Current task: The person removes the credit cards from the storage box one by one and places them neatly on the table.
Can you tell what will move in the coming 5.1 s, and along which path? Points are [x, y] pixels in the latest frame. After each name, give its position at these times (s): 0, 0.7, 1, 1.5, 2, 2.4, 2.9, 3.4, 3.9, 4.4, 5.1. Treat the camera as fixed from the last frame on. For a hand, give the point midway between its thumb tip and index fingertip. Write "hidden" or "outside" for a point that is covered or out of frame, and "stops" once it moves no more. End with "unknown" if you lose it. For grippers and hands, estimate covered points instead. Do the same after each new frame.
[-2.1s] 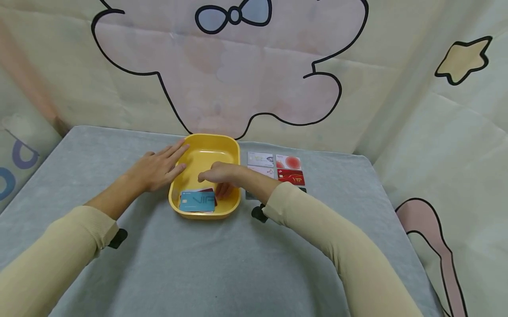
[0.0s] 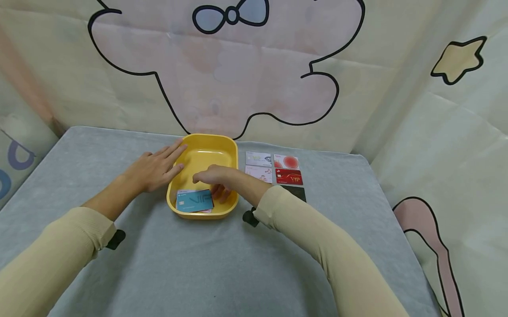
blue VIP card: [194, 201] [195, 202] [197, 203] [197, 204] [198, 203] [200, 203] [216, 188] [235, 179] [254, 193] [261, 206] [261, 212]
right hand: [203, 183] [202, 189] [203, 193] [199, 196] [202, 198] [204, 197] [219, 179] [237, 169] [256, 183] [264, 196] [265, 204]

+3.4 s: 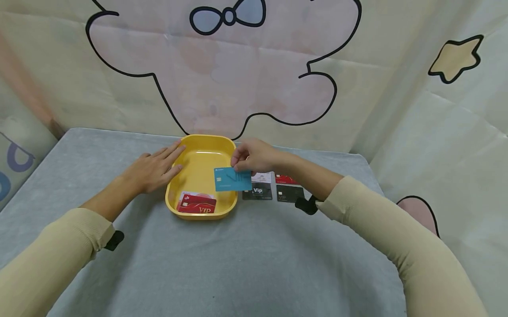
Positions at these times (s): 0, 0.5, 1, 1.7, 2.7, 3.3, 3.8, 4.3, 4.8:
blue VIP card: [233, 180] [252, 194] [259, 206] [259, 212] stops
right hand: [236, 169] [254, 183] [262, 196] [264, 205] [252, 176] [215, 168] [202, 173] [195, 180] [193, 183]

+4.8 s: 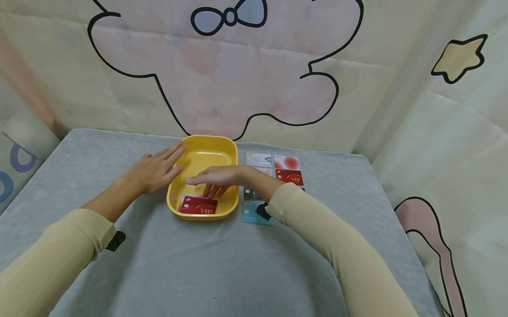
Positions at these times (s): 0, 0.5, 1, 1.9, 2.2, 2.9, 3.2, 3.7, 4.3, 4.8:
red VIP card: [198, 205] [198, 206] [199, 205] [202, 196] [214, 188] [259, 190] [273, 200] [288, 209] [295, 214] [295, 214]
right hand: [194, 183] [191, 184] [195, 196] [207, 188] [218, 179] [261, 178] [275, 187] [291, 198] [298, 205] [296, 203]

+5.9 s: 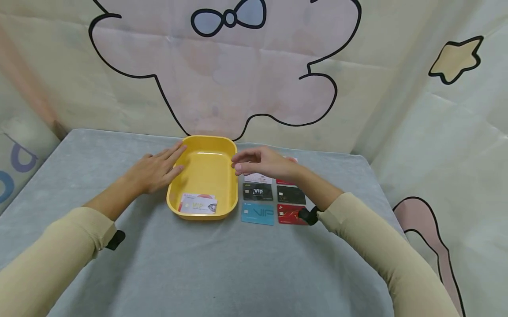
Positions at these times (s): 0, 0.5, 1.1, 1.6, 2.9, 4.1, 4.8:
card with plain red back: [197, 201] [197, 201] hidden hidden hidden [201, 212] [204, 207]
right hand: [237, 167] [210, 180] [197, 191] [194, 192] [195, 209] [199, 211] [201, 201]

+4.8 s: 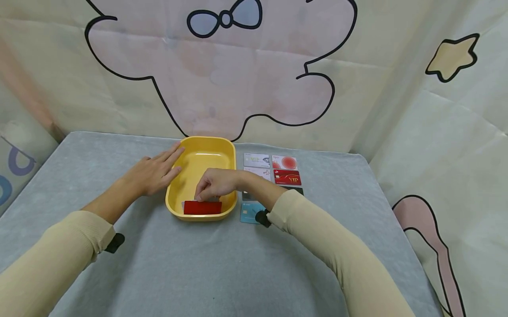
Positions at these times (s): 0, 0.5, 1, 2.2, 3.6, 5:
white VIP card with diamond picture: [200, 202] [205, 189] [217, 175] [268, 176] [272, 206] [272, 239]
right hand: [199, 202] [204, 181] [217, 167] [270, 168] [269, 195] [264, 226]

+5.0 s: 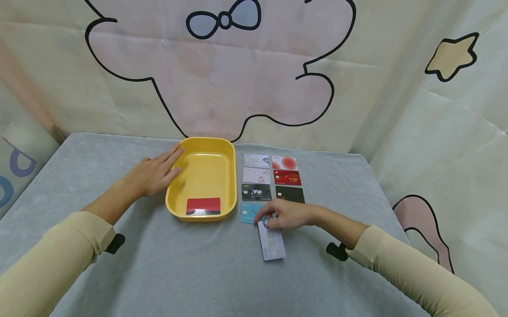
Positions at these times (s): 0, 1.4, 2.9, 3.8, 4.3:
white VIP card with diamond picture: [271, 240] [259, 238] [256, 236] stops
right hand: [263, 226] [273, 235] [249, 192] [207, 184] [198, 182]

